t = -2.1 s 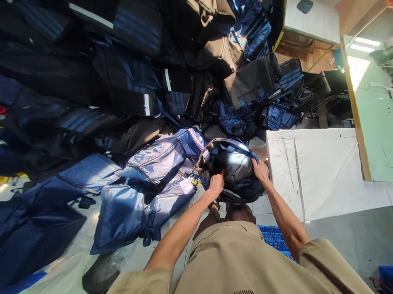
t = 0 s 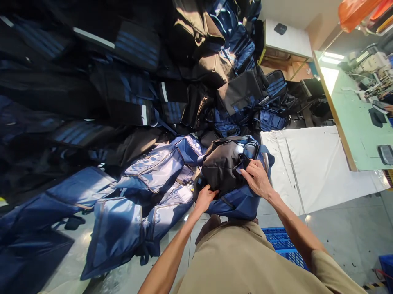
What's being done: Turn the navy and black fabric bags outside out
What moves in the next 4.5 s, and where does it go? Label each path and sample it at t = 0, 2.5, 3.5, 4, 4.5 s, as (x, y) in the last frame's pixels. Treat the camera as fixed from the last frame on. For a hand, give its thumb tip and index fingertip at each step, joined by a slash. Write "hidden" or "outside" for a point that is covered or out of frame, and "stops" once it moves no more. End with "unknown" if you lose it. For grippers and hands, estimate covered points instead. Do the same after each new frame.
navy and black fabric bag: (232, 178) (221, 182) (216, 185) (213, 168) (234, 172)
left hand: (218, 191)/(217, 191) (242, 191)/(245, 188) (233, 183)/(234, 180) (224, 181)/(235, 171) (225, 179)/(236, 169)
right hand: (242, 171)/(248, 180) (258, 177)/(254, 174) (240, 163)/(242, 166) (243, 152)/(243, 152) unknown

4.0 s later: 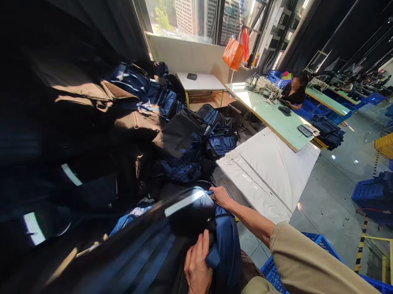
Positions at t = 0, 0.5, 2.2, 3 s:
navy and black fabric bag: (178, 245) (206, 231) (221, 240) (215, 234)
left hand: (199, 254)/(207, 230) (201, 248)/(206, 228) (183, 249)/(163, 240) (212, 249)/(195, 238)

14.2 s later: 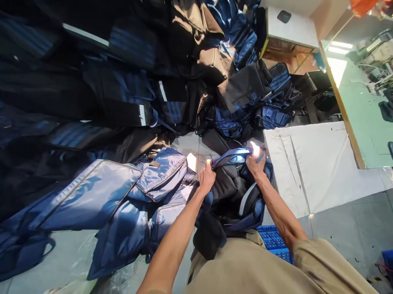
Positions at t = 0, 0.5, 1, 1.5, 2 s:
navy and black fabric bag: (232, 196) (240, 197) (229, 177) stops
left hand: (210, 170)/(211, 160) (226, 168)/(225, 163) (225, 188)/(224, 164) (214, 192)/(219, 175) (210, 195)/(216, 181)
right hand: (252, 155)/(250, 143) (245, 161)/(245, 156) (240, 161)/(243, 157) (250, 159)/(251, 160) (254, 161)/(254, 162)

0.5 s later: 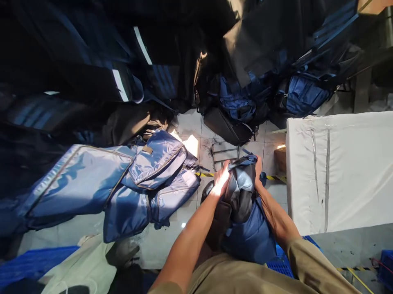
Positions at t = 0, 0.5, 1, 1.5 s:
navy and black fabric bag: (241, 208) (227, 190) (224, 188) (227, 186)
left hand: (226, 170)/(226, 161) (221, 208)/(221, 176) (205, 212)/(215, 189) (200, 214)/(211, 193)
right hand: (252, 160)/(253, 153) (245, 168)/(251, 160) (260, 170)/(261, 169) (266, 170)/(266, 170)

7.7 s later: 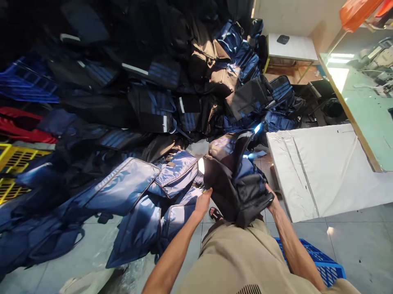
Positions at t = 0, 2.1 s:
left hand: (206, 196)/(212, 186) (216, 184)/(218, 179)

